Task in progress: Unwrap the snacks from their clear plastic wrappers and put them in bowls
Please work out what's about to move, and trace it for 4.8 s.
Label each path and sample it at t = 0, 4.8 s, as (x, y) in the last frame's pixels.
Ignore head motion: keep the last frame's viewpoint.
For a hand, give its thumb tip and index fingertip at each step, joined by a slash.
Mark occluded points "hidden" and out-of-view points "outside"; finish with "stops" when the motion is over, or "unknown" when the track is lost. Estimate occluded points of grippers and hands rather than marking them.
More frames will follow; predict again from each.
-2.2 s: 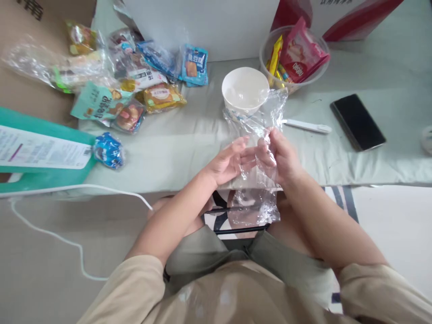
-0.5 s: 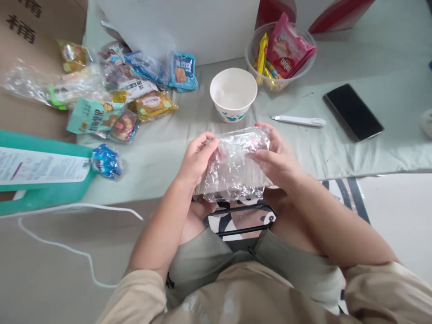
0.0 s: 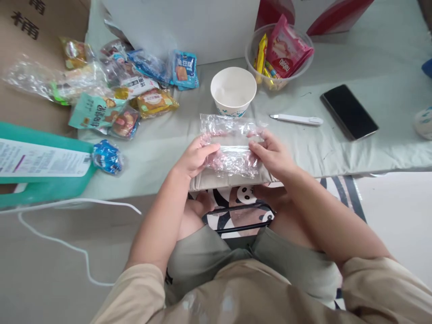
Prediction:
left hand: (225, 148)/(225, 141) (176, 128)/(172, 136)

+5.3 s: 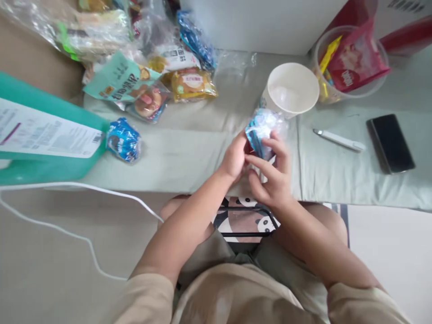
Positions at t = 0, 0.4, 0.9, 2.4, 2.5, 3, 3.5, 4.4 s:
blue snack packet: (261, 135) (267, 137) (256, 142) (264, 149) (270, 151) (267, 151) (264, 149) (266, 155)
clear plastic wrapper: (267, 131) (271, 135) (263, 142) (266, 150) (271, 151) (244, 143) (263, 147) (268, 168)
white utility knife: (340, 140) (340, 140) (337, 134) (327, 142) (330, 144) stops
left hand: (252, 121)/(262, 131) (280, 138)/(268, 132) (260, 145)/(250, 126) (258, 144)/(254, 147) (263, 148)/(257, 148) (240, 127)/(235, 127) (227, 133)/(229, 123) (258, 192)/(255, 191)
right hand: (253, 170)/(244, 158) (280, 164)/(271, 148) (333, 137)/(334, 135) (313, 148)/(317, 138) (296, 155)/(296, 143) (276, 159)/(271, 153) (313, 151)/(307, 142) (287, 184)/(278, 181)

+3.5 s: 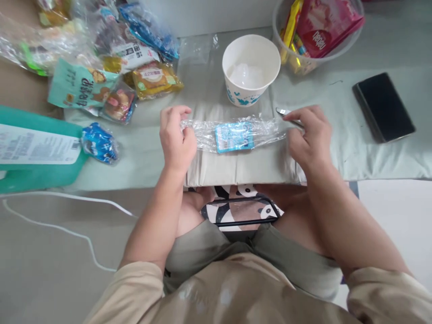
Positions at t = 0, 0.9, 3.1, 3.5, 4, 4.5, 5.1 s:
blue snack packet: (234, 137) (235, 142) (317, 18) (305, 36) (298, 35) (310, 40) (310, 40)
clear plastic wrapper: (233, 134) (237, 156) (237, 155) (237, 154) (241, 154) (238, 155) (232, 164)
left hand: (194, 125)/(193, 114) (226, 180)/(225, 180) (211, 122)/(208, 127) (212, 123)/(209, 129) (214, 124)/(211, 130) (216, 127)/(212, 131) (217, 143)/(211, 146)
right hand: (286, 132)/(279, 122) (257, 170)/(253, 168) outside (311, 18)/outside (286, 53)/(303, 22) (306, 25)/(303, 16) (263, 134)/(269, 122)

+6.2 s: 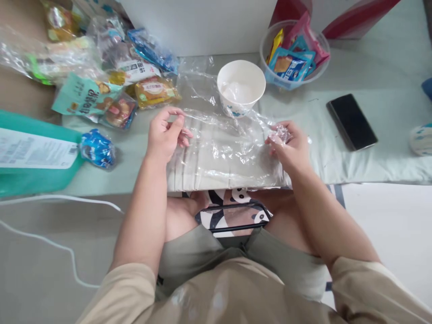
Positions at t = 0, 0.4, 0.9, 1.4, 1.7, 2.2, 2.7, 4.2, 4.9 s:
clear plastic wrapper: (229, 144) (235, 138) (242, 150) (229, 147) (228, 159) (220, 153) (228, 143) (228, 136) (235, 129)
left hand: (189, 115)/(185, 117) (191, 127)/(187, 124) (189, 122)/(195, 135) (194, 137)/(192, 120) (198, 159)/(207, 131) (174, 137)/(187, 117) (225, 141)/(224, 137) (221, 140)/(218, 137) (206, 127)/(200, 130)
right hand: (265, 134)/(271, 131) (281, 124)/(281, 131) (297, 123)/(287, 125) (267, 149)/(275, 121) (256, 145)/(256, 128) (224, 146)/(231, 146) (238, 137)/(249, 142) (241, 139)/(245, 136) (246, 138)/(258, 127)

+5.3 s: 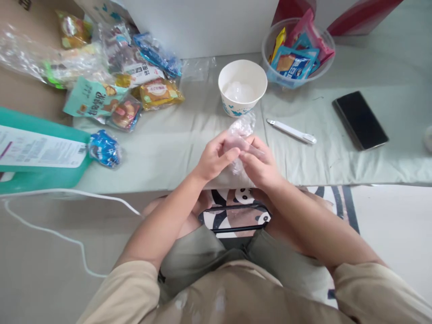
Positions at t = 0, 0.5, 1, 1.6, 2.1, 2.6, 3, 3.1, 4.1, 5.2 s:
clear plastic wrapper: (240, 141) (243, 149) (236, 65) (244, 83) (241, 80) stops
yellow snack cake packet: (161, 93) (161, 93) (161, 93) (161, 93) (161, 93) (161, 93) (161, 93) (161, 93) (161, 93) (237, 136)
clear plastic wrapper: (161, 93) (161, 93) (161, 93) (161, 93) (161, 93) (161, 93) (161, 93) (161, 93) (161, 93) (238, 136)
left hand: (242, 149)/(242, 141) (249, 146)/(245, 142) (238, 67)/(214, 73) (234, 86)/(231, 84) (214, 151)/(217, 158) (216, 164)/(214, 167) (216, 163)/(214, 167) (217, 163)/(215, 168) (211, 156)/(214, 161) (243, 155)/(235, 117)
right hand: (239, 150)/(243, 154) (240, 144)/(243, 128) (265, 129)/(268, 125) (258, 137)/(257, 136) (226, 218)/(229, 223) (223, 291)/(222, 282) (216, 286)/(219, 281) (223, 283)/(224, 281) (215, 266)/(215, 270) (288, 141)/(296, 125)

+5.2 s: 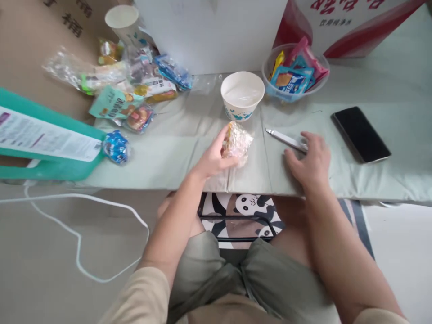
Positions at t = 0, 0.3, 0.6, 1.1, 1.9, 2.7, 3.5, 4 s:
white utility knife: (289, 140) (287, 139) (273, 136) (286, 134) (264, 145) (302, 133) (306, 143) (306, 143)
yellow snack cake packet: (236, 143) (234, 146) (231, 147) (241, 155) (247, 157) (239, 154) (242, 153) (244, 152)
clear plastic wrapper: (238, 143) (236, 144) (231, 145) (241, 154) (246, 157) (237, 151) (232, 152) (229, 153)
left hand: (240, 161)/(235, 126) (229, 152)/(228, 141) (224, 161)/(221, 143) (232, 160)/(234, 144) (245, 164)/(241, 149) (225, 154)/(227, 140) (206, 135)/(208, 139) (200, 158)/(203, 160)
right hand: (287, 152)/(296, 137) (287, 145)/(284, 141) (270, 150)/(267, 138) (303, 136)/(305, 136) (264, 131)/(271, 139) (309, 134)/(317, 136) (270, 149)/(274, 149) (257, 174)/(258, 176)

